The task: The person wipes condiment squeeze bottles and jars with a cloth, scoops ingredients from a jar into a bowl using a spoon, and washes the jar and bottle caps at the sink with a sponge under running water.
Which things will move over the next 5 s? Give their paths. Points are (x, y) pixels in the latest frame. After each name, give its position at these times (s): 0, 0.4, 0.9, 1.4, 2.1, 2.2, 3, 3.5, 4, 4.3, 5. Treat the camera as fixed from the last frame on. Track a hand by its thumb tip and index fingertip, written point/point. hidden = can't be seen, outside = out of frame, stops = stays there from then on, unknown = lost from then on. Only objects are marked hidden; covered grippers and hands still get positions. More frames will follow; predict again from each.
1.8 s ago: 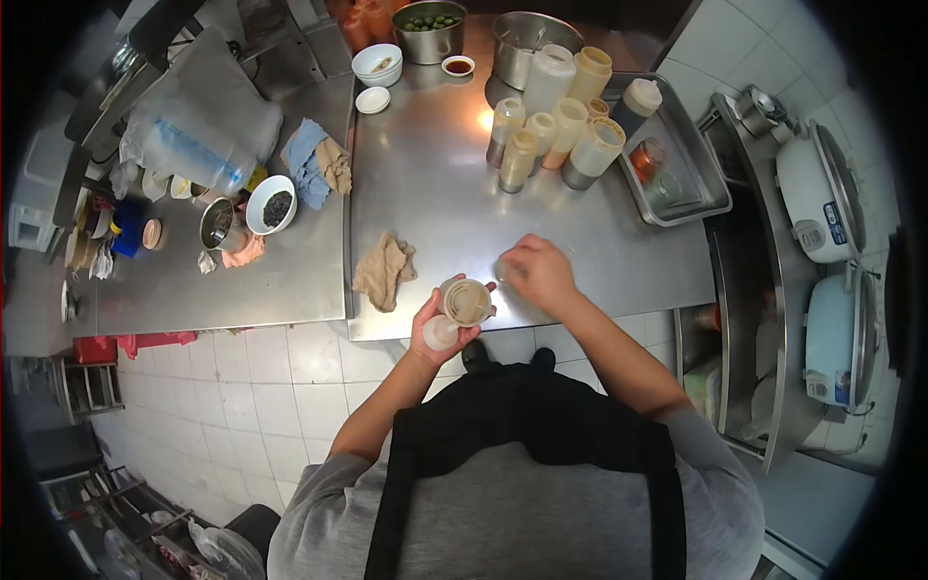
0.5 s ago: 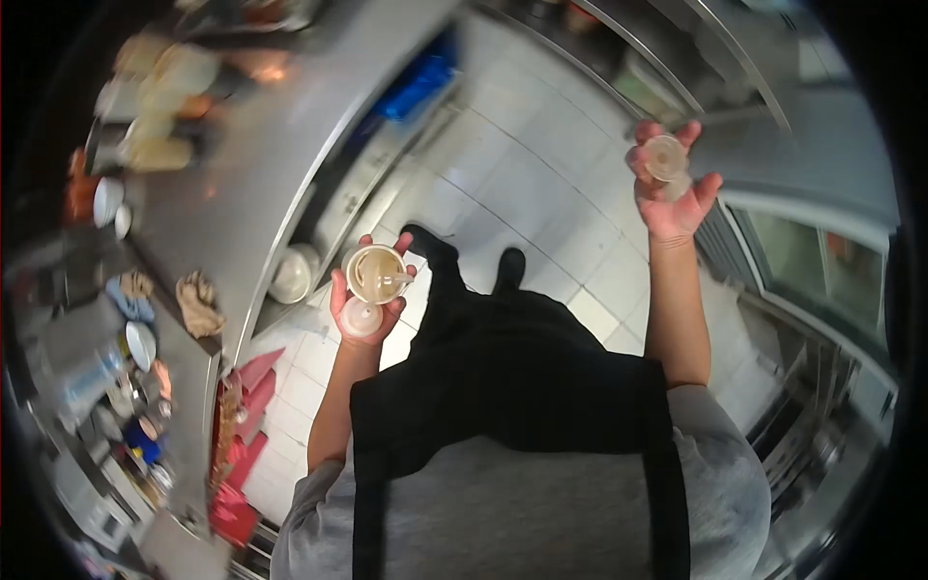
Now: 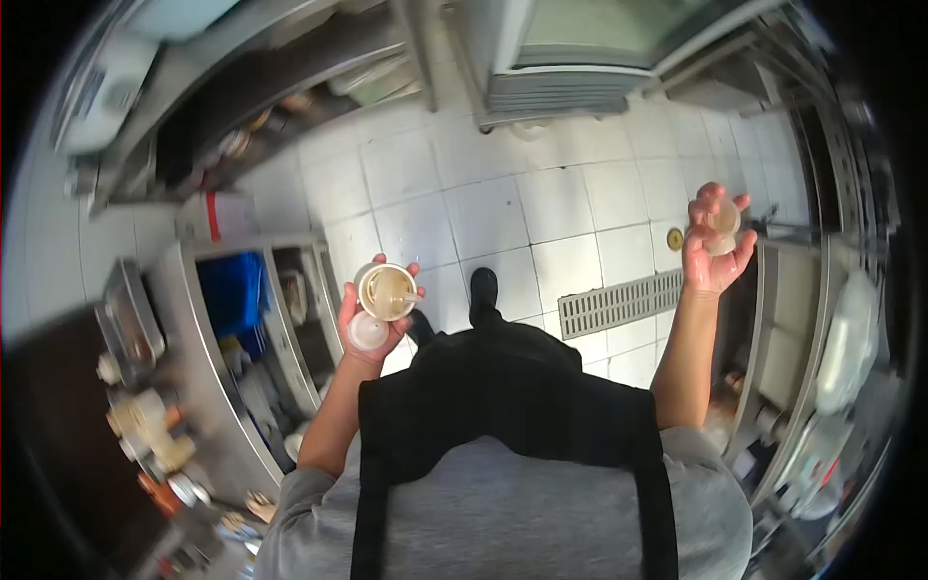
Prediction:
wide sauce-stained bottle cap: (387, 291) (529, 181) (601, 82) (615, 100) (570, 111) (567, 113) (568, 111) (560, 112) (606, 106) (665, 89) (797, 76)
translucent white bottle cap: (367, 331) (496, 200) (579, 73) (606, 93) (563, 109) (560, 112) (560, 111) (553, 114) (594, 102) (653, 81) (786, 64)
small brownish bottle cap: (721, 223) (780, 213) (718, 154) (645, 122) (573, 136) (573, 134) hidden hidden hidden hidden hidden
small clear plastic lid: hidden hidden hidden hidden hidden hidden hidden (582, 126) (606, 137) (656, 155) (791, 173)
left hand: (342, 282)/(381, 255) (499, 149)/(535, 154) (589, 52)/(608, 75) (605, 79)/(617, 95) (561, 94)/(571, 104) (557, 96)/(567, 105) (558, 95)/(570, 102) (550, 96)/(560, 103) (597, 88)/(608, 101) (657, 68)/(668, 86) (790, 58)/(799, 74)
right hand: (753, 244)/(748, 202) (779, 249)/(780, 236) (717, 164)/(719, 161) (655, 120)/(652, 111) (581, 126)/(583, 130) (580, 124)/(584, 127) (591, 140)/(585, 135) (584, 132)/(580, 124) (612, 140)/(610, 133) (662, 160)/(660, 152) (806, 178)/(802, 174)

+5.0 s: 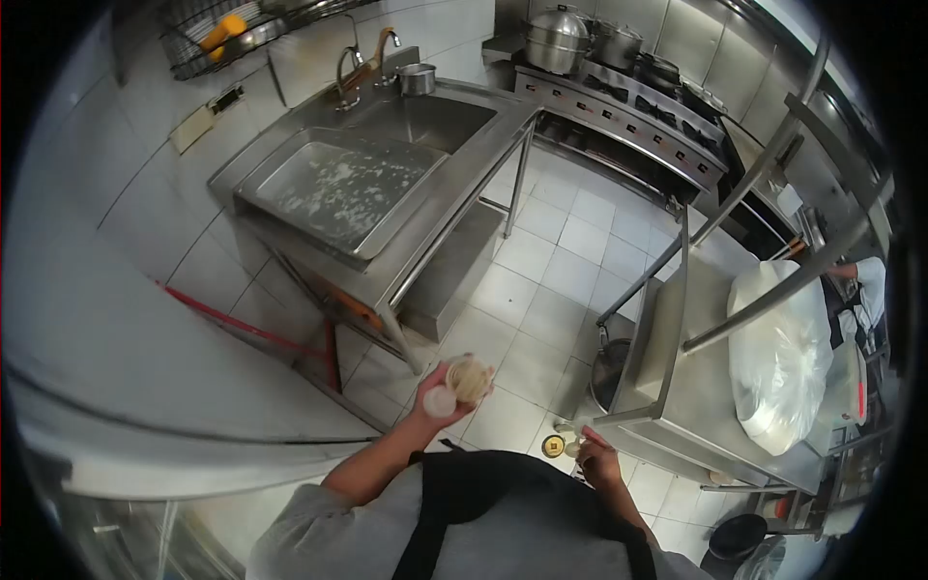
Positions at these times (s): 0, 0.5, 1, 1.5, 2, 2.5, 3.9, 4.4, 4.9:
wide sauce-stained bottle cap: (468, 380) (495, 124) (438, 112) hidden hidden hidden hidden hidden hidden
translucent white bottle cap: (439, 402) (482, 144) (431, 124) (418, 121) (407, 119) (411, 92) (407, 122) (424, 126) (419, 118)
small brownish bottle cap: hidden hidden (476, 146) (419, 170) (366, 197) stops
small clear plastic lid: (571, 435) (580, 240) (458, 133) (440, 147) (424, 160) stops
blue-green sponge: hidden (420, 72) (420, 72) (420, 72) (418, 77) (416, 81) (405, 92) (419, 112) (434, 126)
left hand: (441, 364)/(472, 358) (470, 115)/(495, 116) (422, 107)/(433, 109) (429, 193)/(416, 196) (394, 115)/(401, 117) (411, 83)/(412, 92) (393, 121)/(404, 119) (411, 126)/(424, 123) (422, 112)/(415, 117)
right hand: (584, 449)/(582, 430) (591, 218)/(582, 211) (470, 111)/(464, 109) (436, 133)/(422, 128) (409, 69)/(408, 69) (411, 74)/(405, 74) (411, 92)/(411, 92) (434, 113)/(427, 113) (424, 119)/(418, 122)

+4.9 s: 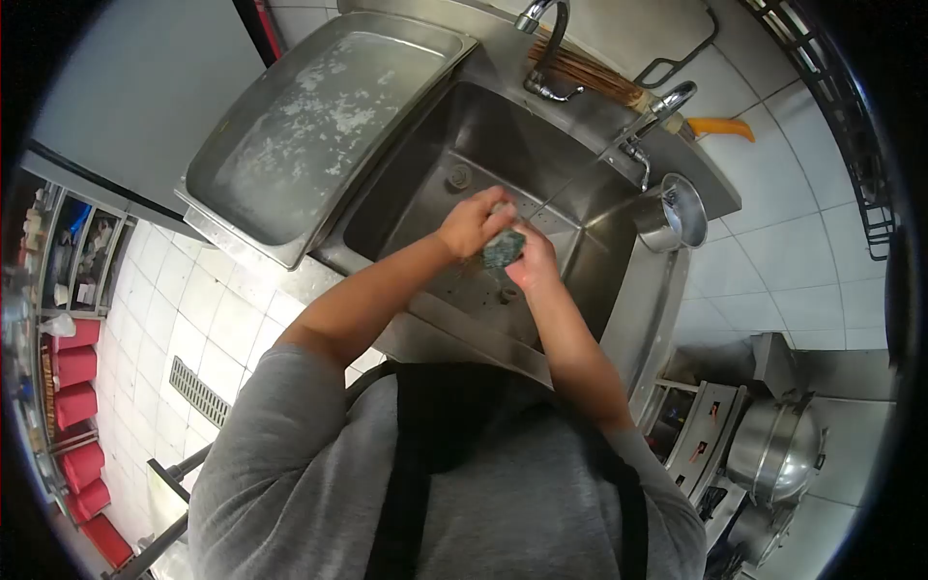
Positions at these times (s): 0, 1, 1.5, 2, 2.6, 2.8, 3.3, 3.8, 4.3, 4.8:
wide sauce-stained bottle cap: hidden hidden hidden hidden (560, 184) (576, 197) hidden hidden hidden (453, 190)
blue-green sponge: (503, 248) (499, 243) (495, 212) (531, 215) (580, 222) (605, 238) (520, 208) (510, 208) (497, 209) (468, 183)
left hand: (511, 216)/(508, 205) (507, 224)/(511, 198) (480, 217)/(475, 195) (443, 211)/(442, 188) (557, 168)/(570, 179) (579, 174)/(585, 177) (518, 172)/(528, 183) (482, 177)/(489, 191) (447, 184)/(458, 182) (449, 165)/(461, 189)
right hand: (509, 225)/(501, 214) (500, 247)/(499, 224) (487, 212)/(493, 198) (460, 269)/(454, 253) (567, 229)/(585, 198) (628, 232)/(612, 221) (518, 218)/(517, 204) (489, 210)/(489, 194) (513, 204)/(495, 193) (468, 224)/(458, 205)

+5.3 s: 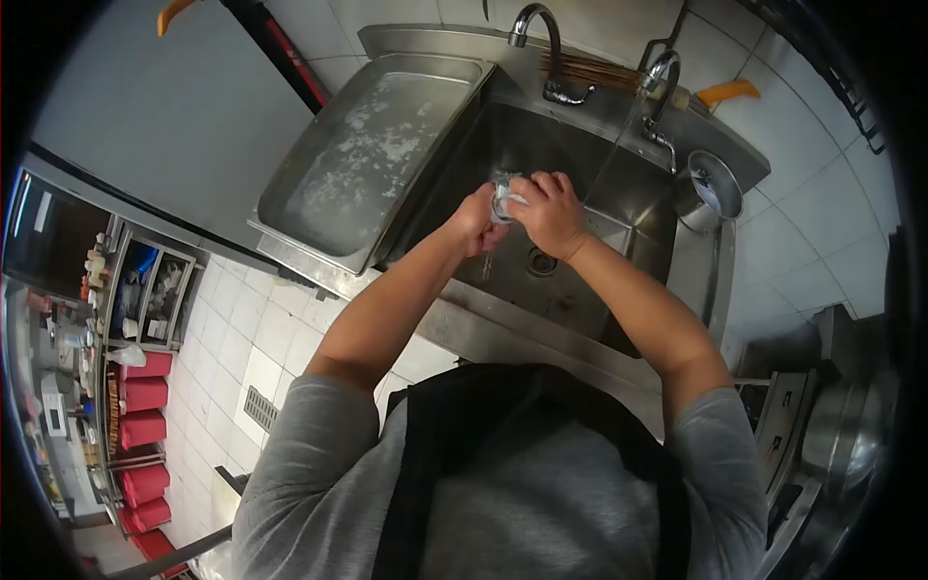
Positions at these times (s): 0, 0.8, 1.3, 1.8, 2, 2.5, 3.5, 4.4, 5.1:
wide sauce-stained bottle cap: (499, 203) (524, 193) hidden hidden hidden hidden hidden hidden hidden
small brownish bottle cap: (508, 193) (508, 193) (508, 193) (510, 194) (523, 196) (571, 208) (543, 185) (521, 205) (522, 208)
blue-green sponge: (509, 194) (538, 198) (594, 248) hidden hidden hidden (617, 181) (526, 207) (528, 205)
left hand: (498, 184)/(503, 211) (544, 216)/(531, 140) (480, 269)/(494, 259) (510, 198)/(503, 184) (544, 207)/(541, 206) (559, 192)/(581, 202) (524, 160)/(552, 169) (520, 183)/(539, 188) (513, 182)/(538, 187)
right hand: (517, 216)/(510, 210) (548, 211)/(536, 180) (592, 228)/(588, 228) (725, 191)/(726, 180) (728, 197)/(732, 188) (700, 192)/(701, 174) (628, 194)/(621, 168) (533, 219)/(530, 208) (536, 211)/(536, 194)

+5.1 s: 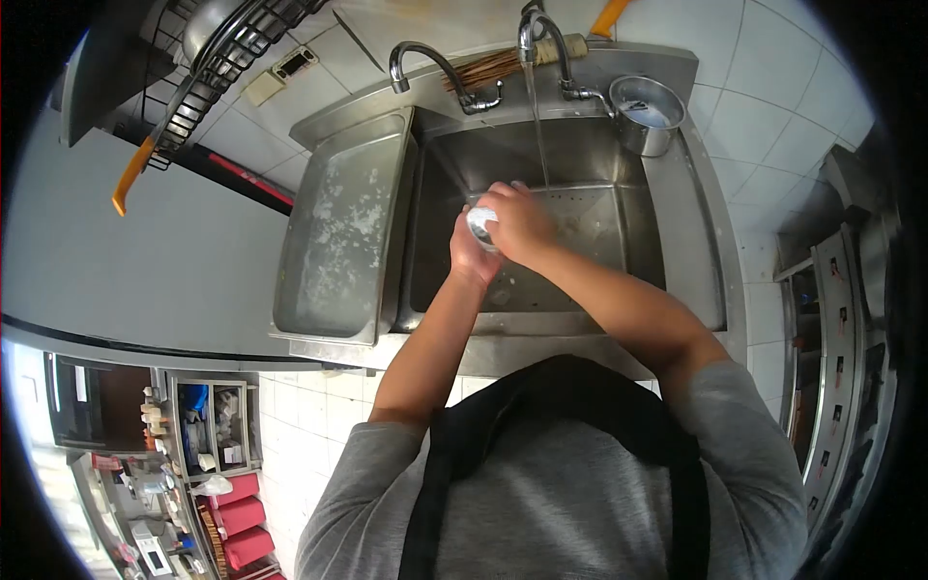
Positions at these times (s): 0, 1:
blue-green sponge: (483, 222) (509, 223)
left hand: (464, 206)/(487, 200) (514, 233)/(513, 223)
right hand: (492, 223)/(485, 209) (509, 239)/(507, 216)

